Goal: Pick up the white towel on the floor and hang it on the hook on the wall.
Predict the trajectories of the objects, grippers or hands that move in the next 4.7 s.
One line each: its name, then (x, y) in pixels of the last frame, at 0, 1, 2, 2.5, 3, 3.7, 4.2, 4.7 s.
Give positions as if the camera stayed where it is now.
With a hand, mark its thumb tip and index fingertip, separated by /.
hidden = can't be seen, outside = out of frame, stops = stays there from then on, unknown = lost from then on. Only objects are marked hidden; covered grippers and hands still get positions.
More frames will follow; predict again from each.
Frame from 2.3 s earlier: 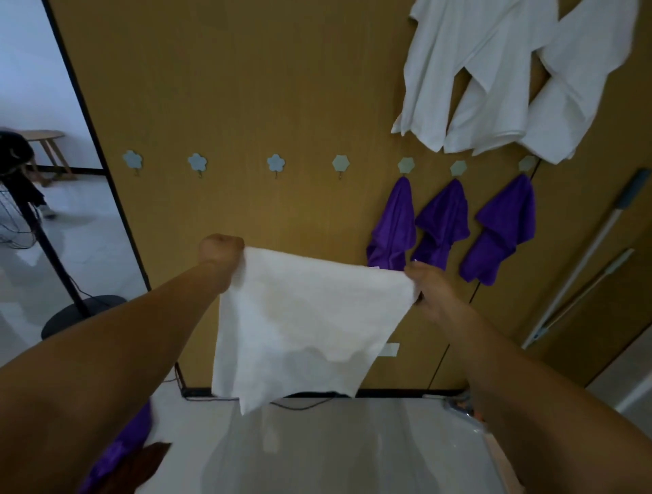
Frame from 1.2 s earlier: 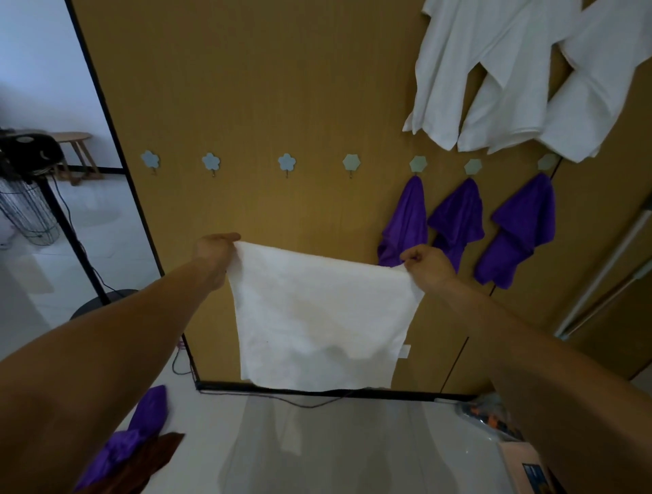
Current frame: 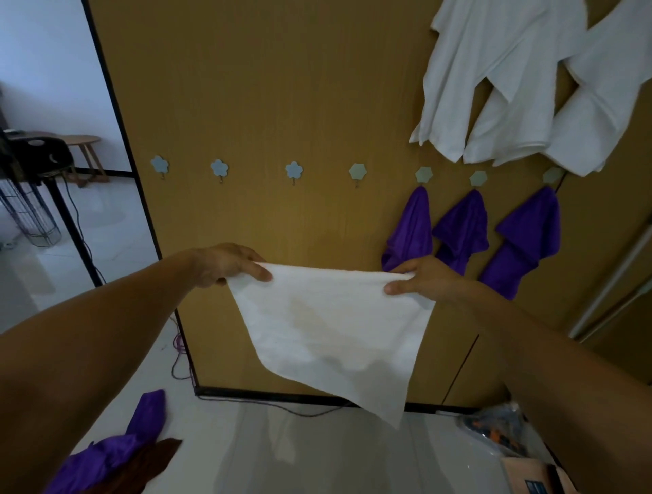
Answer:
white towel: (336, 331) (321, 385) (301, 263) (320, 200) (367, 107) (372, 55) (378, 58) (382, 58)
left hand: (270, 280)/(267, 274) (247, 314)/(234, 315) (305, 161)/(299, 178) (325, 113)/(318, 130) outside/(359, 15) outside outside outside
right hand: (381, 289)/(386, 278) (374, 315)/(400, 317) (355, 169)/(372, 186) (362, 115)/(369, 136) outside/(407, 10) outside outside outside

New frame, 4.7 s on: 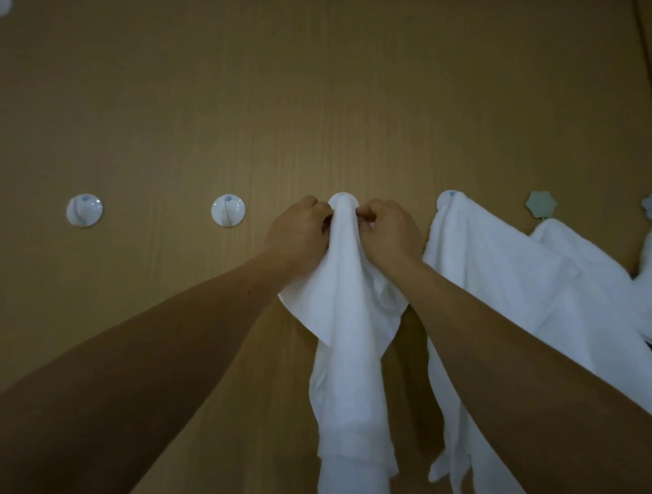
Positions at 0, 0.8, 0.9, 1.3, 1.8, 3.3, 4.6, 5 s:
white towel: (349, 341) (341, 351) (340, 353) (340, 340) (348, 359) stops
left hand: (330, 220)/(327, 223) (334, 250)/(333, 224) (328, 260)/(329, 235) (309, 304)/(301, 280) outside/(247, 459) unknown
right hand: (361, 217)/(355, 215) (337, 251)/(347, 238) (337, 266)/(349, 242) (337, 333)/(371, 307) outside/(400, 404) unknown

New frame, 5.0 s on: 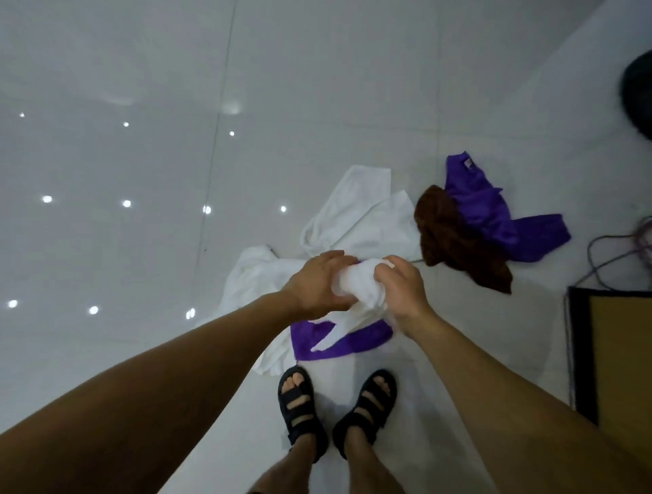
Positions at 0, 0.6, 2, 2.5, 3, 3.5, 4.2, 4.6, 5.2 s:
white towel: (359, 293) outside hidden hidden hidden hidden hidden hidden hidden

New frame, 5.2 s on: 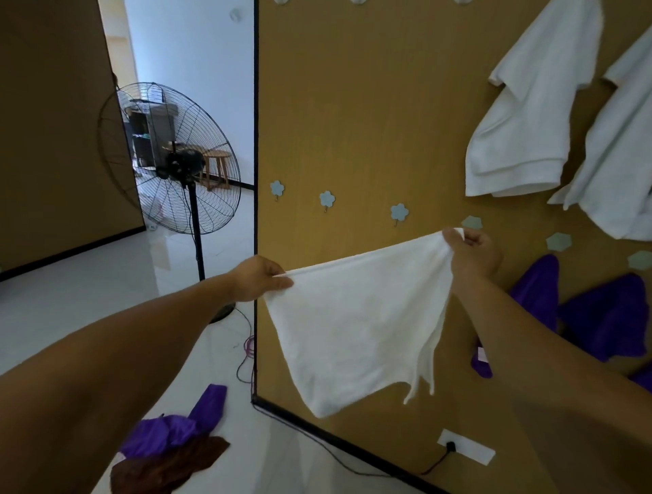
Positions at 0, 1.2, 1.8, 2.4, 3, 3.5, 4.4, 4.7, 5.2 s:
white towel: (359, 321) (341, 354) (376, 298) (372, 299) (349, 274) (331, 295) (394, 195) (408, 136) (428, 103)
left hand: (293, 280)/(286, 287) (362, 248)/(362, 242) (348, 285)/(344, 292) (302, 221)/(292, 225) (293, 177)/(293, 180) (335, 211)/(330, 215) (410, 101)/(401, 104) (428, 23)/(422, 33) outside
right hand: (444, 229)/(454, 231) (365, 240)/(369, 254) (436, 201)/(431, 218) (490, 224)/(482, 231) (428, 222)/(446, 220) (389, 227)/(408, 224) (436, 101)/(454, 102) (469, 23)/(490, 25) outside

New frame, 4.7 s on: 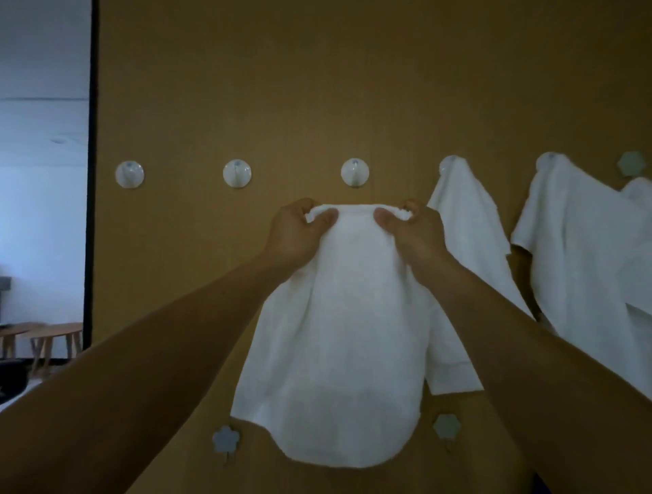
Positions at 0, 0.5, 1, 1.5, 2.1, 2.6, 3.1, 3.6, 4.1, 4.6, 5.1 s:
white towel: (341, 336) (344, 276) (360, 290) (353, 283) (353, 266) (355, 341) (402, 488) (401, 491) (390, 461) (343, 488) (341, 415)
left hand: (334, 207)/(328, 216) (336, 143)/(329, 151) (348, 180)/(340, 199) (332, 204)/(326, 228) (309, 265)/(315, 286) (339, 401)/(331, 409) (355, 418)/(370, 460) (343, 426)/(351, 466) (316, 416)/(319, 435) (329, 287)/(327, 297) (349, 250)/(341, 265)
right hand: (379, 205)/(396, 204) (374, 145)/(392, 140) (359, 171)/(374, 175) (376, 207)/(374, 209) (392, 270)/(381, 282) (379, 395)/(385, 383) (417, 408)/(406, 399) (445, 395)/(434, 389) (438, 378)/(428, 375) (399, 402)/(395, 428) (346, 280)/(347, 279)

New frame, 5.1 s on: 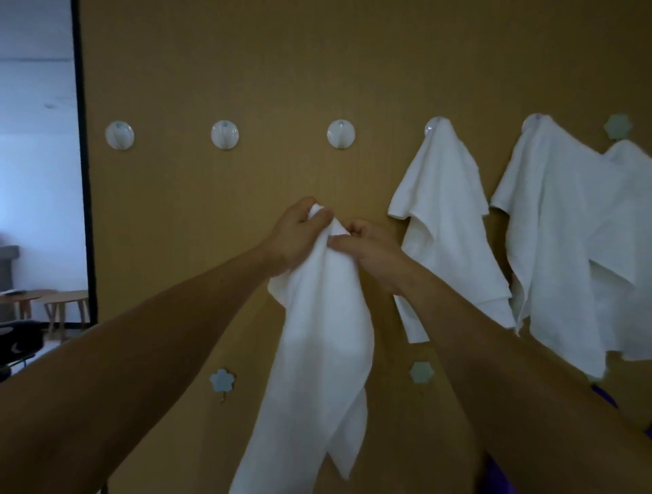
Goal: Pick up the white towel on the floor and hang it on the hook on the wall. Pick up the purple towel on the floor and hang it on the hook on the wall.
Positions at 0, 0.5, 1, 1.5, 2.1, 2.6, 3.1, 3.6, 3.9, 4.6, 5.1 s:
white towel: (316, 351) (335, 285) (334, 234) (338, 249) (333, 250) (337, 238) (345, 244) hidden hidden hidden hidden
left hand: (330, 209)/(322, 223) (325, 170)/(303, 185) (325, 110)/(318, 110) (337, 141)/(325, 163) (323, 181)/(326, 201) (307, 192)/(294, 182) (229, 441)/(211, 409) unknown
right hand: (327, 237)/(328, 237) (345, 166)/(346, 184) (353, 108)/(362, 113) (352, 143)/(352, 152) (347, 178)/(351, 174) (351, 191)/(375, 173) (271, 407)/(295, 361) unknown

